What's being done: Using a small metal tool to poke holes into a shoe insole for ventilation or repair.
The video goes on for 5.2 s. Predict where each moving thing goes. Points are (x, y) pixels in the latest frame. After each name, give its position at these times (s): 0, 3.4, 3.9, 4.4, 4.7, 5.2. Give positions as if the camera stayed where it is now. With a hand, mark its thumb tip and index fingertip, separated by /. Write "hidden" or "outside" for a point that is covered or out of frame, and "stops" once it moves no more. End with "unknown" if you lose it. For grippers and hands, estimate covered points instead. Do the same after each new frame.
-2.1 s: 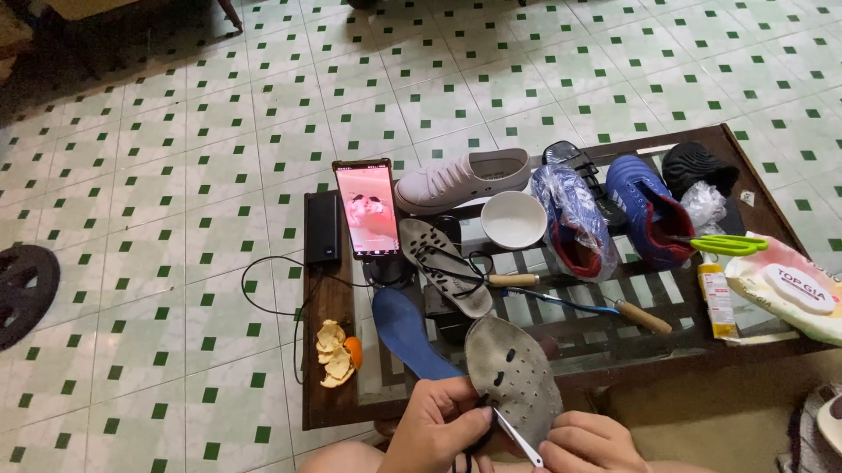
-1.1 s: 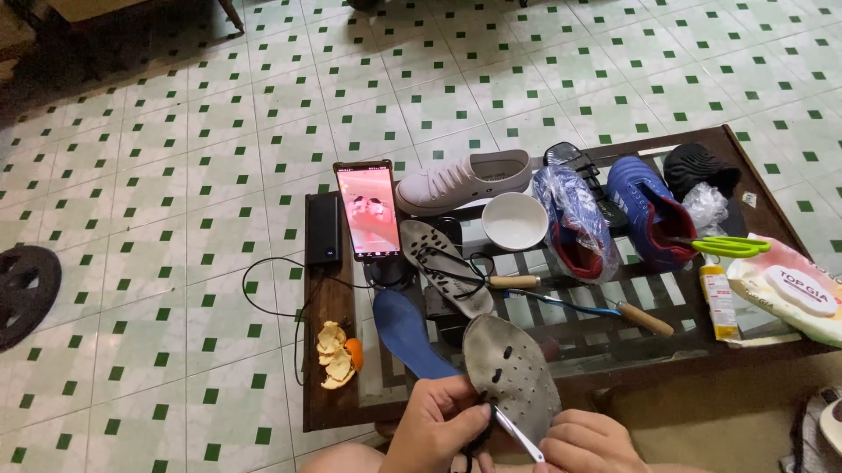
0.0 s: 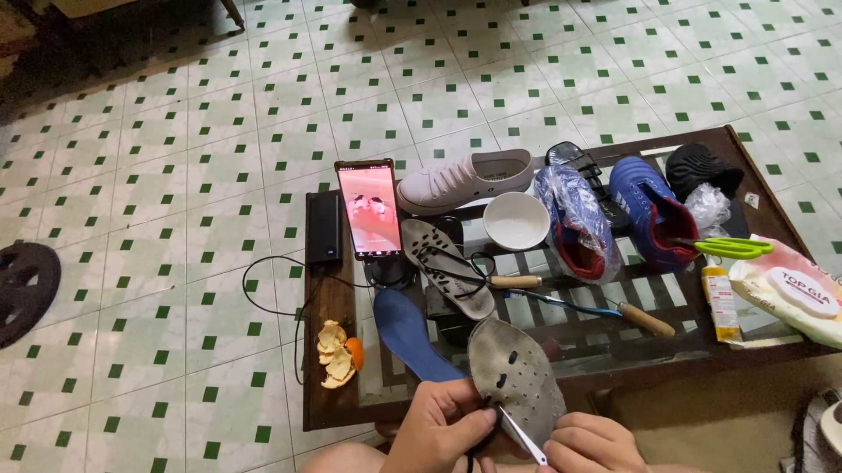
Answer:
small pointed metal tool: (524, 436) hidden (543, 427) (546, 431) (553, 436) (553, 438)
right hand: (532, 457)/(545, 450) (594, 456)/(586, 471) (554, 450)/(561, 449) (558, 455)/(568, 448) (578, 453)/(580, 453) (580, 456)/(581, 461)

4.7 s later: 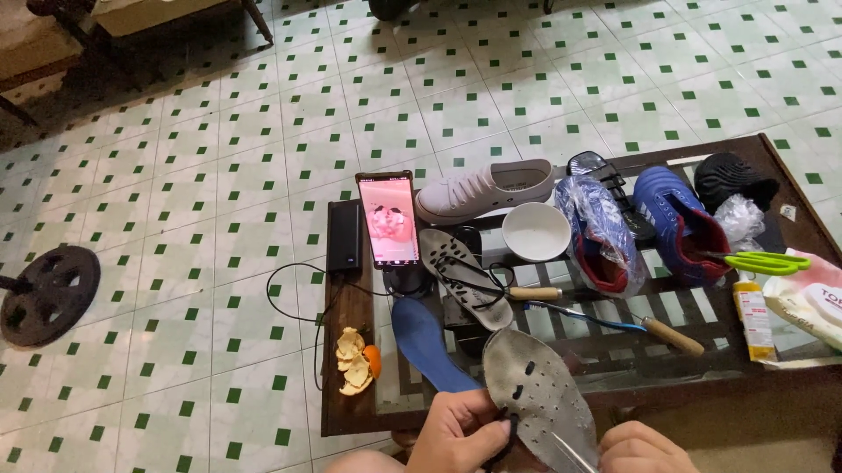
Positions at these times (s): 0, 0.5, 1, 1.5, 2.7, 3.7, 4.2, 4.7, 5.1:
small pointed metal tool: (574, 453) (573, 455) (566, 459) (542, 452) stops
right hand: (600, 472)/(602, 472) outside outside/(590, 468) outside outside/(561, 465) stops

